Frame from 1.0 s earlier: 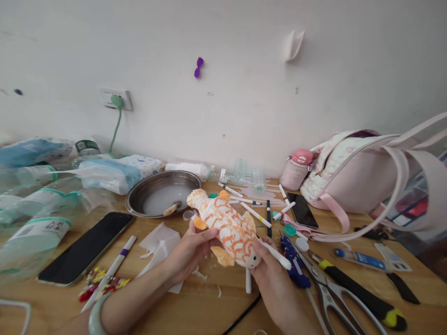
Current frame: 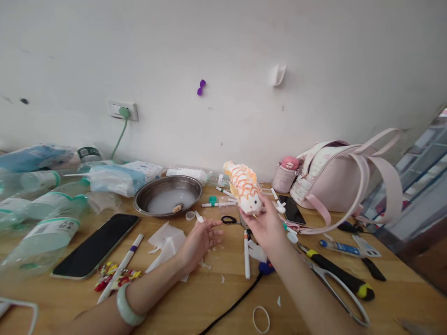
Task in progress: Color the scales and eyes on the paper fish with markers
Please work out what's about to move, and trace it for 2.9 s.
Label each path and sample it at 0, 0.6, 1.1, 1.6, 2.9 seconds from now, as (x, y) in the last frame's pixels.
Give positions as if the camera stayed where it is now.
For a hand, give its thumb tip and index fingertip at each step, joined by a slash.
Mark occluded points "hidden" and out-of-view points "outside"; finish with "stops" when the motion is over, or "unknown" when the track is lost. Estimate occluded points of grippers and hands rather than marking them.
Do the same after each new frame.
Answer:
orange-scaled paper fish: (244, 186) (246, 168) (234, 169) hidden (214, 167)
small white marker cap: (200, 219) (202, 223) (204, 227) (207, 223) (217, 223)
left hand: (214, 217)/(217, 216) (213, 220)/(218, 220) (206, 215)/(211, 226) (204, 211)/(205, 235) (221, 218)/(220, 236)
right hand: (257, 188)/(251, 188) (261, 172)/(256, 173) (252, 167)/(247, 169) unknown

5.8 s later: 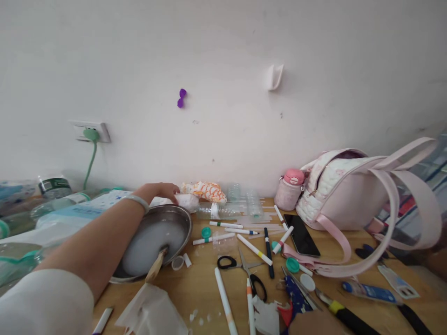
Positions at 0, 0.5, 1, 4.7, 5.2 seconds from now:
white paper-covered bottle: (179, 202) (169, 197) (159, 175) (225, 281) (241, 261)
left hand: (179, 200)/(181, 196) (171, 194)/(173, 189) (164, 182)/(170, 172) (234, 243)/(241, 260) (224, 230)/(233, 229)

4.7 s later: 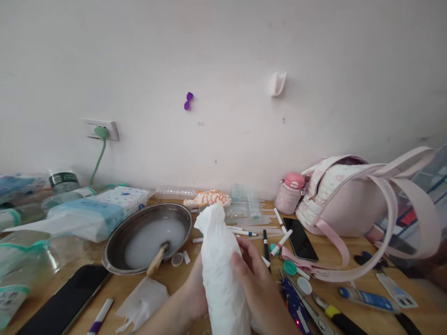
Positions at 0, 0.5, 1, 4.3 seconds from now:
white paper-covered bottle: (223, 274) (239, 258) (233, 261) (226, 279)
left hand: (233, 240)/(239, 256) (224, 227)/(233, 227) (238, 244)/(230, 228) (213, 242)/(226, 226)
right hand: (232, 251)/(228, 243) (236, 273)/(251, 244) (230, 276)/(245, 246) (242, 272)/(228, 255)

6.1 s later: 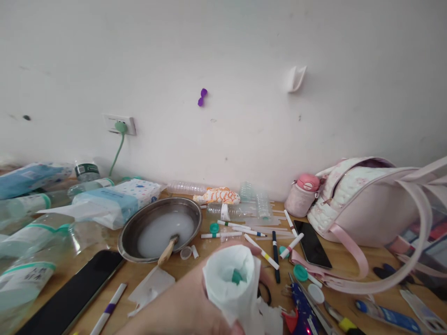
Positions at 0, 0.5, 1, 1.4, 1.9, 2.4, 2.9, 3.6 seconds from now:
white paper-covered bottle: (236, 290) (237, 282) (235, 282) (236, 281) (236, 280) (244, 278) (248, 285) (221, 331)
left hand: outside/(258, 253) (234, 239)/(227, 244) (236, 244)/(228, 246) (236, 245)/(235, 256) (231, 243)/(225, 251) (239, 261)/(248, 246) (192, 302)/(212, 265) outside

